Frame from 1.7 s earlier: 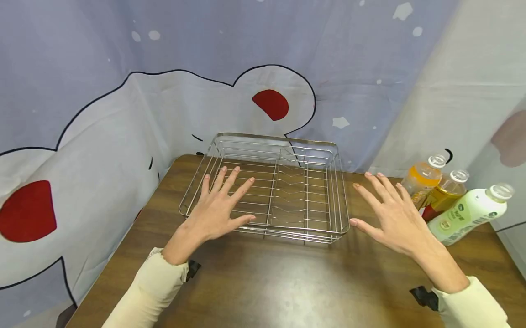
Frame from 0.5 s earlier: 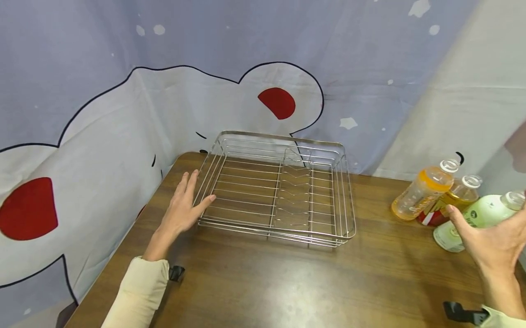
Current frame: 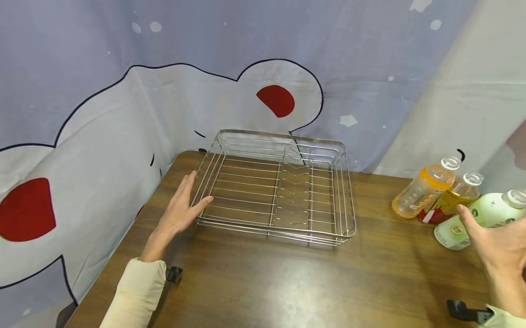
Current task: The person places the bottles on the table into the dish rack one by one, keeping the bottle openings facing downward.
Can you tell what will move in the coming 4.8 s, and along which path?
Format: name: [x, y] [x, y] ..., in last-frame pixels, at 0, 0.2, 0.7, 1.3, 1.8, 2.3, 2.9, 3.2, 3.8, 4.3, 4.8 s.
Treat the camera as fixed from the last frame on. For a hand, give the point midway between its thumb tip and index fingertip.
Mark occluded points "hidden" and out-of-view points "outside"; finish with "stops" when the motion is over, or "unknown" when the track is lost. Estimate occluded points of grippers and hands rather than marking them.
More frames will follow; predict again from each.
light green plastic bottle: [478, 218] [478, 218] [478, 218] [478, 218] [478, 209] [477, 210] [474, 214] [481, 217] [497, 219] [483, 211] hidden
right hand: [488, 194] [489, 196] [482, 208] [479, 214] [467, 218] [459, 222] [462, 223] [476, 220] [496, 208] [476, 204] [448, 200]

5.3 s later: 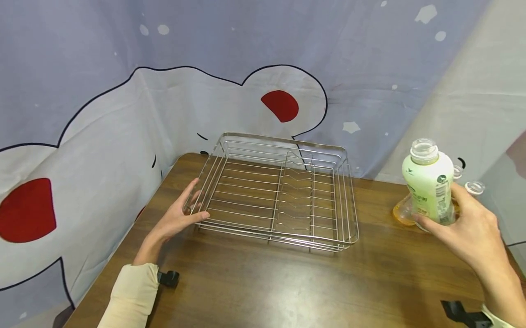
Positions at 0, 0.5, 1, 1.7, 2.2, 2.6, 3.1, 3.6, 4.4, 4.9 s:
light green plastic bottle: [430, 187] [392, 180] [364, 178] [339, 186] [326, 190] [319, 193] [317, 194] [314, 193] [319, 191] [322, 190]
left hand: [201, 194] [204, 188] [223, 180] [257, 178] [276, 181] [284, 185] [288, 189] [295, 194] [289, 192] [286, 191]
right hand: [421, 201] [393, 191] [372, 187] [352, 188] [342, 188] [336, 189] [333, 190] [331, 192] [342, 189] [373, 184]

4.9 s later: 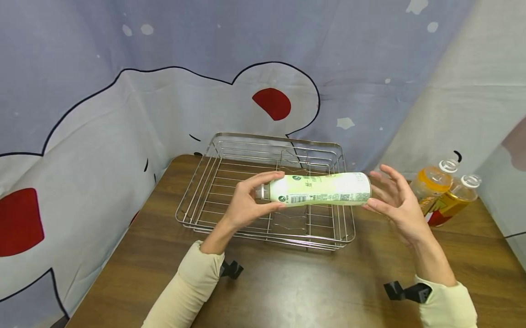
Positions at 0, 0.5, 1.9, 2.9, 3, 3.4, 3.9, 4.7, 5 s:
light green plastic bottle: [316, 190] [319, 189] [325, 186] [346, 170] [347, 170] [348, 166] [348, 161] [347, 156] [352, 156]
left hand: [280, 191] [281, 192] [268, 181] [215, 177] [213, 178] [200, 181] [198, 190] [194, 196] [194, 196]
right hand: [368, 182] [360, 185] [364, 179] [387, 167] [387, 167] [389, 164] [388, 157] [380, 148] [381, 146]

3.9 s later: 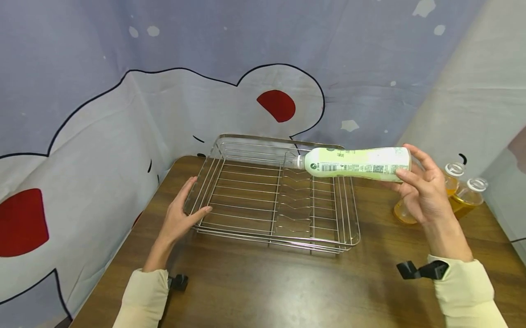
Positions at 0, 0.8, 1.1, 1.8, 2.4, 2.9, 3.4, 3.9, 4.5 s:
right hand: [395, 159] [387, 150] [387, 148] [366, 149] [361, 149] [365, 151] stops

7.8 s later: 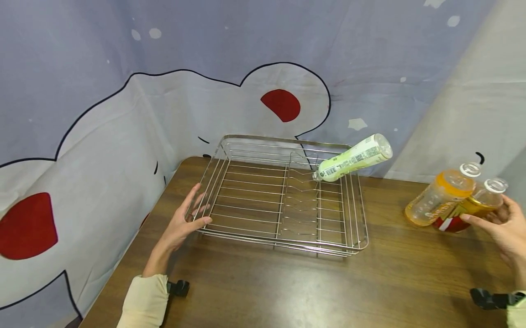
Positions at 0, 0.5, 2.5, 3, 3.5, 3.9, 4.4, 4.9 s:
plastic bottle with yellow and red label: [471, 207] [472, 208] hidden hidden hidden [470, 189] [440, 189] [417, 188]
right hand: [470, 202] [459, 203] unknown

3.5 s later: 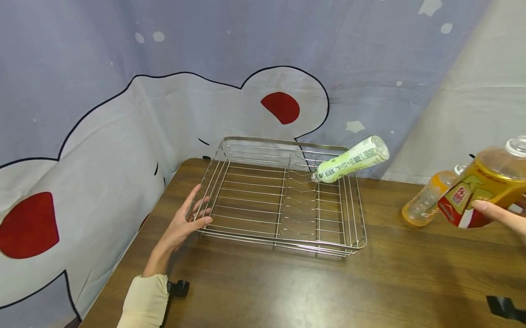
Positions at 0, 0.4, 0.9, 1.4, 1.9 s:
plastic bottle with yellow and red label: hidden [463, 185] [434, 185] [412, 183] [393, 183]
left hand: [203, 200] [203, 199] [203, 199] [203, 197] [213, 189]

